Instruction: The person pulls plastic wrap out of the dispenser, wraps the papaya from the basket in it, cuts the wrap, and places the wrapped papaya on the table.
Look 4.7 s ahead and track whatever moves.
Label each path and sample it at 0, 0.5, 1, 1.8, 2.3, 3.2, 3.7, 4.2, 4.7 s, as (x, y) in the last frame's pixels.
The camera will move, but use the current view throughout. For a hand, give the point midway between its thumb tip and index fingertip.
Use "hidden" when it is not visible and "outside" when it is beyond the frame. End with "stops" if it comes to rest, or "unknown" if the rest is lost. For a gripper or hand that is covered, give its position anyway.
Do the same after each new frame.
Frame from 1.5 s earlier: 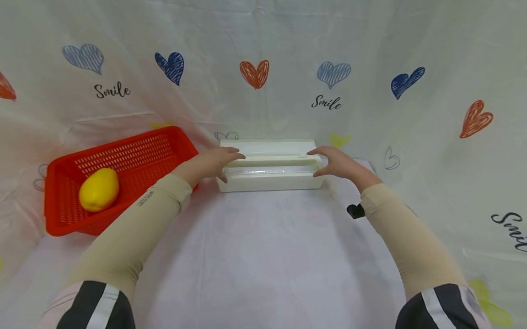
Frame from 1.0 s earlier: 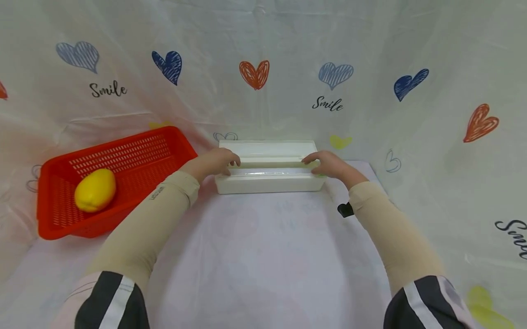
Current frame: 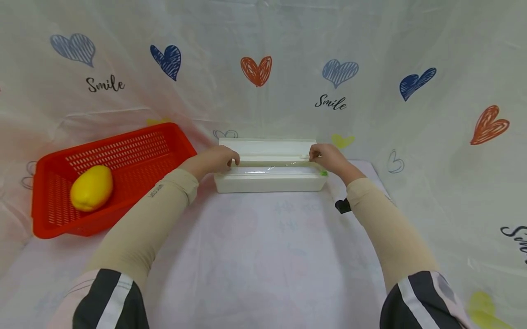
clear plastic wrap sheet: (272, 168) (272, 168) (273, 166) (273, 165) (271, 162) (275, 154) (274, 147) (275, 141) (277, 133)
right hand: (310, 161) (308, 160) (307, 157) (307, 159) (311, 158) (322, 141) (326, 127) (330, 111) (337, 96)

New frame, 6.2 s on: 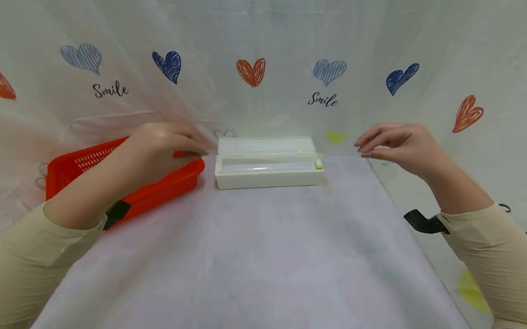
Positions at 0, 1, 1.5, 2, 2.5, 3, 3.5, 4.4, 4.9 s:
clear plastic wrap sheet: (278, 160) (276, 214) (275, 223) (273, 225) (274, 226) (265, 223) stops
left hand: (199, 155) (210, 267) (215, 280) (215, 279) (212, 283) (192, 265) (151, 196) (104, 174) (100, 182)
right hand: (364, 155) (347, 255) (335, 263) (332, 268) (332, 272) (319, 240) (280, 197) (245, 209) (245, 210)

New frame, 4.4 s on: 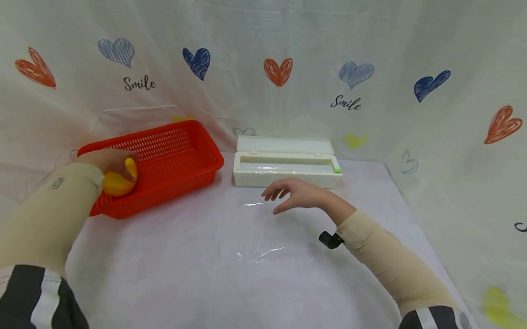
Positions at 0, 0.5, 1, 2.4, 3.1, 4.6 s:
yellow papaya: (119, 178) (122, 178) (134, 176) (269, 177) (295, 184) (288, 199)
left hand: (129, 164) (125, 172) (137, 181) (261, 196) (280, 185) (274, 196)
right hand: (265, 207) (264, 208) (263, 205) (291, 169) (309, 176) (300, 199)

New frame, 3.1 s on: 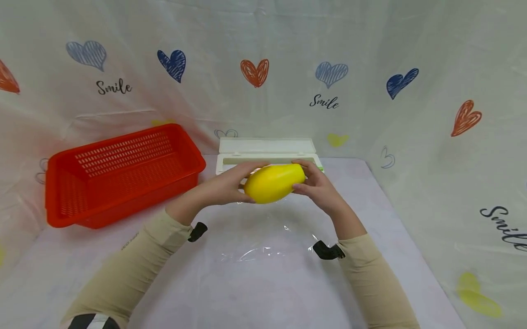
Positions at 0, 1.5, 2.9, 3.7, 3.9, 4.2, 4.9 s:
yellow papaya: (274, 183) (270, 198) (272, 209) (270, 204) stops
left hand: (260, 184) (257, 196) (257, 207) (252, 204) (251, 205) (257, 202) (252, 199)
right hand: (289, 174) (283, 198) (285, 206) (286, 199) (286, 201) (283, 202) (288, 199)

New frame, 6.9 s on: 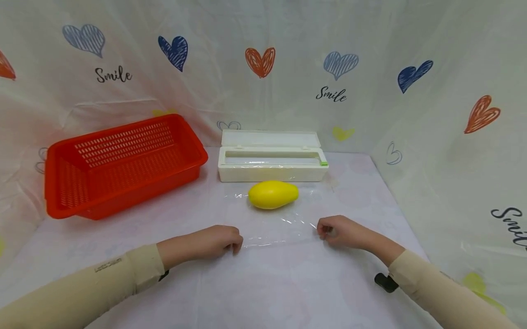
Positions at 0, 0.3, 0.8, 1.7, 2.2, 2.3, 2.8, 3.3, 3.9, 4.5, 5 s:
clear plastic wrap sheet: (276, 216) (277, 212) (277, 203) (277, 190) (276, 184) (275, 184) (276, 183) (276, 185) stops
left hand: (228, 252) (228, 250) (228, 227) (233, 187) (237, 169) (237, 168) (238, 166) (240, 171) (238, 177) (240, 186) (244, 186)
right hand: (323, 240) (324, 237) (327, 220) (323, 190) (321, 175) (320, 174) (315, 172) (310, 177) (309, 184) (307, 192) (310, 195)

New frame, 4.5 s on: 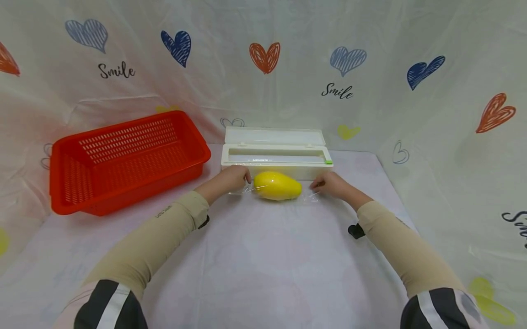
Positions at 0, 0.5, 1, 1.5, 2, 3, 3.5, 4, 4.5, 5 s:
left hand: (244, 184) (247, 184) (248, 184) (248, 186) (243, 188) (269, 182) (270, 185) stops
right hand: (311, 191) (314, 194) (311, 177) (278, 182) (272, 185) (270, 184) (280, 183) (279, 188) stops

